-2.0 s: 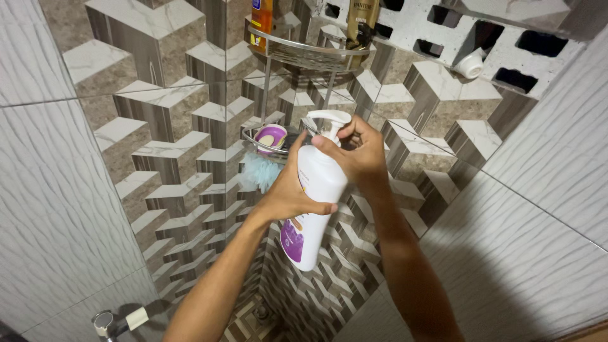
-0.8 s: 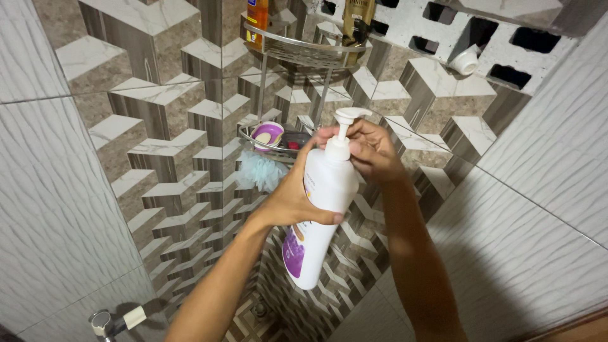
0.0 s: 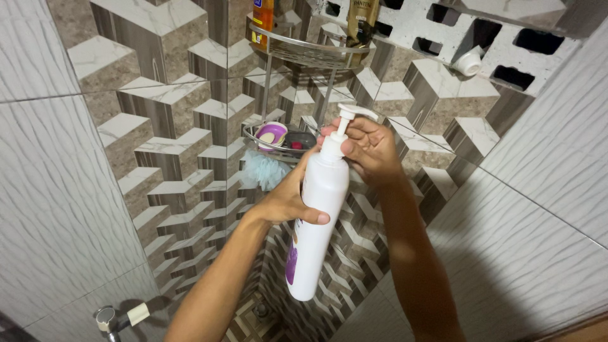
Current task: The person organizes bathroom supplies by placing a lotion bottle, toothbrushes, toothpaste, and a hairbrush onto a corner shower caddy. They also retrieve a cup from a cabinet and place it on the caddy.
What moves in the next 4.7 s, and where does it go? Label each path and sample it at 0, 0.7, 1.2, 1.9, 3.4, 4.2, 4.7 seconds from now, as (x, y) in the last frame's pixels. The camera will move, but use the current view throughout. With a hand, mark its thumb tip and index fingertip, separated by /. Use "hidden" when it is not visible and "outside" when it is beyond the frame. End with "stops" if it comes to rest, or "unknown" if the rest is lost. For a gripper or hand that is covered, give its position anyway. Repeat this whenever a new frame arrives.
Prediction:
left hand: (325, 220)/(325, 144) (335, 221)/(320, 137) (337, 214)/(311, 137) (334, 218)/(321, 137) (330, 222)/(324, 139) (334, 221)/(315, 140) (332, 217)/(307, 138)
right hand: (345, 144)/(336, 123) (356, 143)/(345, 140) (332, 147)/(344, 138) (342, 156)/(340, 142) (336, 155)/(333, 144) stops

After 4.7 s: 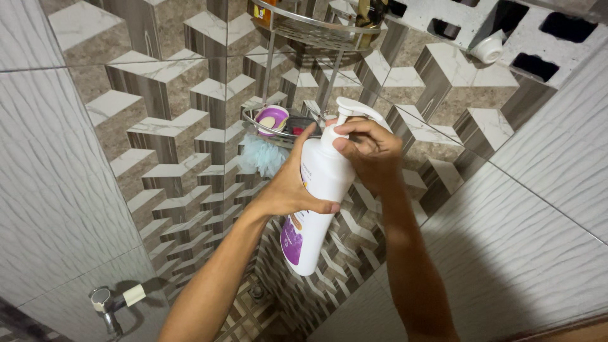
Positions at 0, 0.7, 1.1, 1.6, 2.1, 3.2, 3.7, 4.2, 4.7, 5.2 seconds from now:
white pump lotion bottle with purple label: (316, 202) (313, 204) (313, 205) (312, 204) (314, 216) (307, 191) (305, 199) (302, 198) (301, 210) (303, 208)
left hand: (335, 209)/(311, 124) (330, 211)/(319, 122) (330, 214)/(315, 127) (331, 213)/(312, 127) (323, 226)/(329, 143) (335, 199)/(276, 128) (331, 202)/(282, 130) (329, 203)/(285, 131) (323, 216)/(293, 137) (324, 224)/(301, 136)
right hand: (340, 143)/(340, 131) (348, 133)/(330, 124) (354, 137)/(349, 135) (339, 137)/(327, 129) (350, 145)/(333, 140) (322, 146)/(322, 134) (318, 149)/(329, 143) (312, 153)/(331, 145) (319, 163)/(318, 150) (323, 163)/(318, 140)

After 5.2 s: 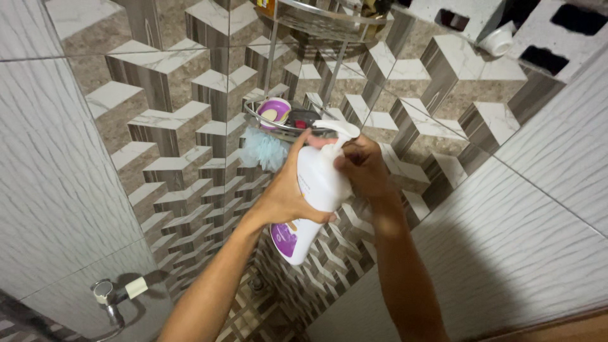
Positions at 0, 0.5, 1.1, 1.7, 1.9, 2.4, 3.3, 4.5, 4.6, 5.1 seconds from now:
white pump lotion bottle with purple label: (309, 201) (309, 198) (312, 210) (310, 210) (309, 210) (297, 197) (317, 231) outside outside outside
left hand: (329, 218)/(306, 129) (329, 215)/(295, 132) (335, 229)/(301, 135) (334, 224)/(292, 139) (332, 221)/(286, 142) (331, 206)/(281, 146) (302, 210)/(352, 206) outside outside outside
right hand: (329, 156)/(324, 133) (335, 156)/(337, 150) (321, 176)/(322, 177) (321, 176)/(333, 170) (318, 172)/(328, 170) (319, 159)/(327, 166) (338, 185)/(351, 181) (355, 151)/(368, 169) (361, 158)/(368, 175) (354, 176)/(362, 192)

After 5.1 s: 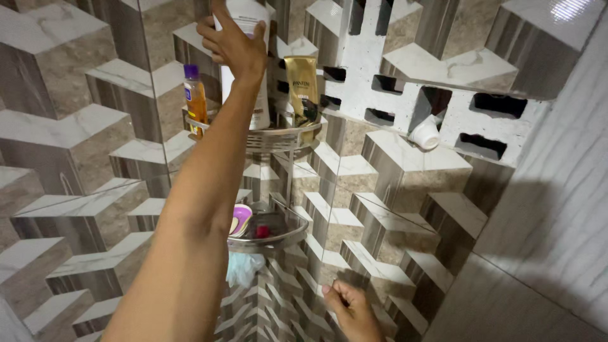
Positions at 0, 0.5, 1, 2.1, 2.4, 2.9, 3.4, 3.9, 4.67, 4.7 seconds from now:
white pump lotion bottle with purple label: (243, 43) (255, 75) (265, 104) hidden hidden hidden hidden hidden hidden hidden
left hand: (259, 27)/outside (249, 53)/(226, 22) (260, 83)/(255, 71) unknown
right hand: (326, 287)/(339, 306) (322, 309)/(335, 327) outside unknown

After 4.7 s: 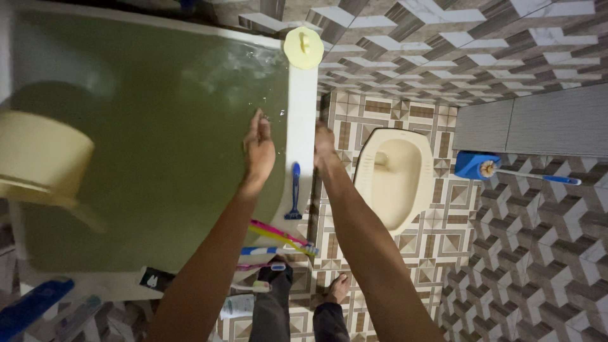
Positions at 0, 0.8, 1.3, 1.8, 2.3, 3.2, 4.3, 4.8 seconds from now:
blue disposable razor: (295, 191) (295, 191) (295, 191) (295, 191) (298, 186) (263, 165) outside outside
left hand: (262, 120)/(259, 112) (282, 127)/(283, 111) (286, 127)/(288, 107) (274, 134)/(271, 115) (306, 183)/(292, 187) (262, 147)/(272, 150) outside outside
right hand: (316, 120)/(307, 121) (310, 116)/(307, 114) (318, 117)/(309, 119) (322, 114)/(304, 115) (313, 127)/(306, 128) (316, 135)/(305, 136) outside outside

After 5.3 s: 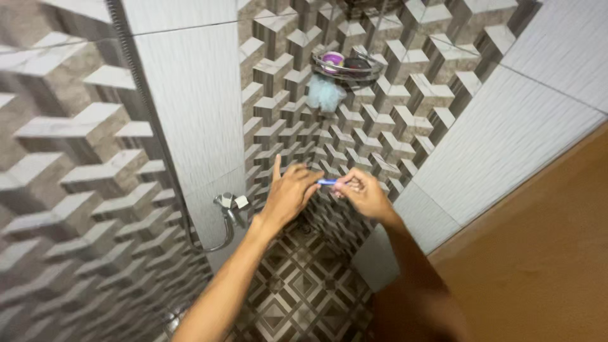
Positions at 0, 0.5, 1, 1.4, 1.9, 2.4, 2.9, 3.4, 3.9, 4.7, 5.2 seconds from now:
blue disposable razor: (324, 181) (333, 120) (328, 97) (250, 107) (111, 330) outside hidden outside outside outside outside
brown wooden door: (532, 256) (532, 256) (532, 256) (532, 256) (532, 256) (532, 256) (532, 256) (505, 339) (390, 249) (439, 186) (439, 186)
left hand: (316, 189)/(320, 174) (324, 122)/(324, 112) (329, 98)/(320, 80) (248, 122)/(232, 113) outside outside outside outside outside outside outside
right hand: (339, 188)/(341, 186) (358, 141)/(358, 144) (333, 121)/(333, 115) (252, 123)/(247, 120) (100, 328)/(86, 335) outside unknown

